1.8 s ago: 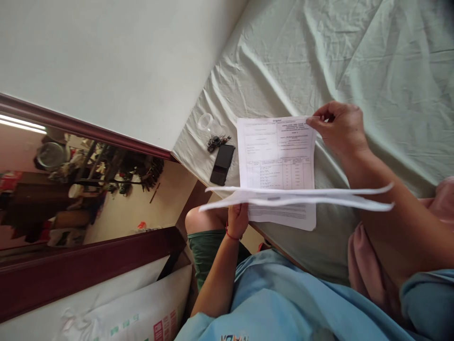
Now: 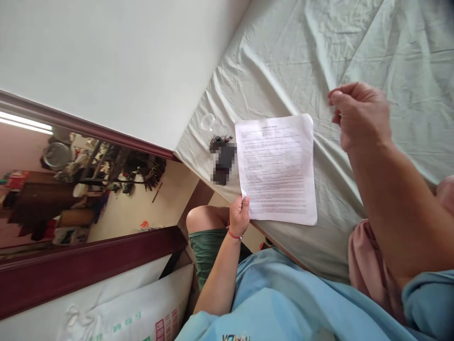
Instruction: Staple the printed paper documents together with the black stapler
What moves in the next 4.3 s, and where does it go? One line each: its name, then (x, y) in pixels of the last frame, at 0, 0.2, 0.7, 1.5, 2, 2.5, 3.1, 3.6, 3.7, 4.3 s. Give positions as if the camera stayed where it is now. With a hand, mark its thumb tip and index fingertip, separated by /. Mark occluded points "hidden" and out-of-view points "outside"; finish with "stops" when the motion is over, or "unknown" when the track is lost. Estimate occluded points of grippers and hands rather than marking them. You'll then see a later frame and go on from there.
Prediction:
stack of printed white paper documents: (276, 170) (276, 171) (278, 189) (290, 205) (287, 211) (292, 214) (295, 215) (296, 218) (293, 221) (278, 225)
left hand: (247, 197)/(252, 198) (247, 196)/(253, 201) (244, 206)/(244, 217) (253, 217)/(251, 228) (250, 188)/(256, 189) (260, 188)/(266, 195) (261, 189)/(265, 199) (262, 191)/(264, 203) (259, 193)/(265, 203) (252, 198)/(257, 202)
right hand: (329, 100)/(328, 99) (318, 108)/(317, 107) (301, 128)/(295, 122) (289, 152)/(287, 156) (284, 157)/(282, 161) (283, 153)/(284, 160) (276, 154)/(275, 162) (273, 159)/(276, 167) (273, 160)/(276, 168) (268, 169)/(260, 166)

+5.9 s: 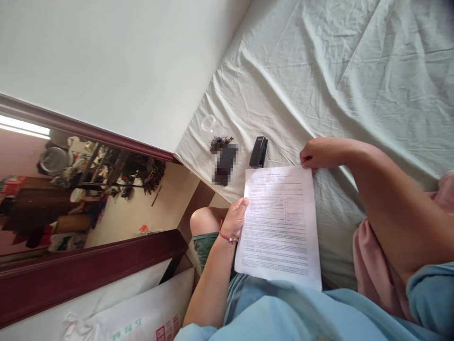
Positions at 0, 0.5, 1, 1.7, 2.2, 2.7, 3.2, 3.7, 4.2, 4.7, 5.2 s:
stack of printed white paper documents: (278, 224) (286, 227) (289, 228) (287, 229) (288, 228) (286, 223) (284, 220) (283, 218) (284, 218) (283, 221) (281, 226)
left hand: (252, 197)/(257, 202) (254, 201)/(260, 208) (255, 201)/(261, 209) (250, 183)/(251, 189) (254, 172)/(249, 178) (252, 171)/(254, 175) (256, 168)/(254, 170) (255, 166)/(256, 167) (248, 172)/(260, 159) (253, 176)/(262, 161) (244, 209)/(246, 201)
right hand: (308, 164)/(310, 170) (267, 164)/(272, 174) (270, 164)/(272, 173) (270, 169)/(269, 176) (272, 169)/(273, 175) (275, 164)/(276, 171) (278, 162)/(279, 169) (279, 162)/(279, 168) (280, 162)/(280, 168) (279, 163)/(280, 169) (273, 168)/(272, 176)

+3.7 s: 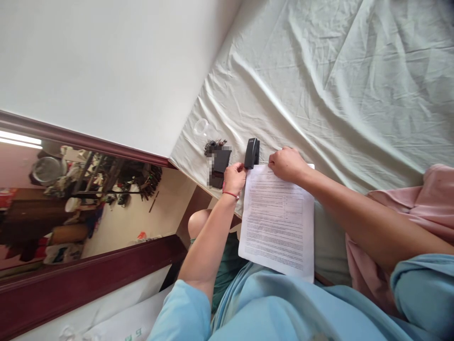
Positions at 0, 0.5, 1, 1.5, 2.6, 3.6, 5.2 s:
stack of printed white paper documents: (278, 219) (279, 218) (278, 221) (275, 227) (286, 195) (285, 195) (283, 193)
left hand: (249, 168)/(250, 169) (242, 175)/(253, 161) (247, 178)/(255, 163) (239, 211)/(241, 203) (253, 205)/(253, 220) stops
right hand: (272, 163)/(273, 169) (273, 163)/(273, 169) (272, 164)/(273, 170) (265, 169)/(265, 177) (286, 139)/(284, 142) (281, 142)/(284, 142) (280, 140)/(277, 142)

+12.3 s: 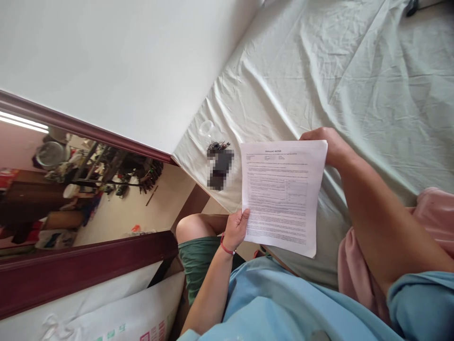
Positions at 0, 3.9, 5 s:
right hand: (301, 153)/(305, 154) (276, 151)/(276, 159) (297, 149)/(296, 151)

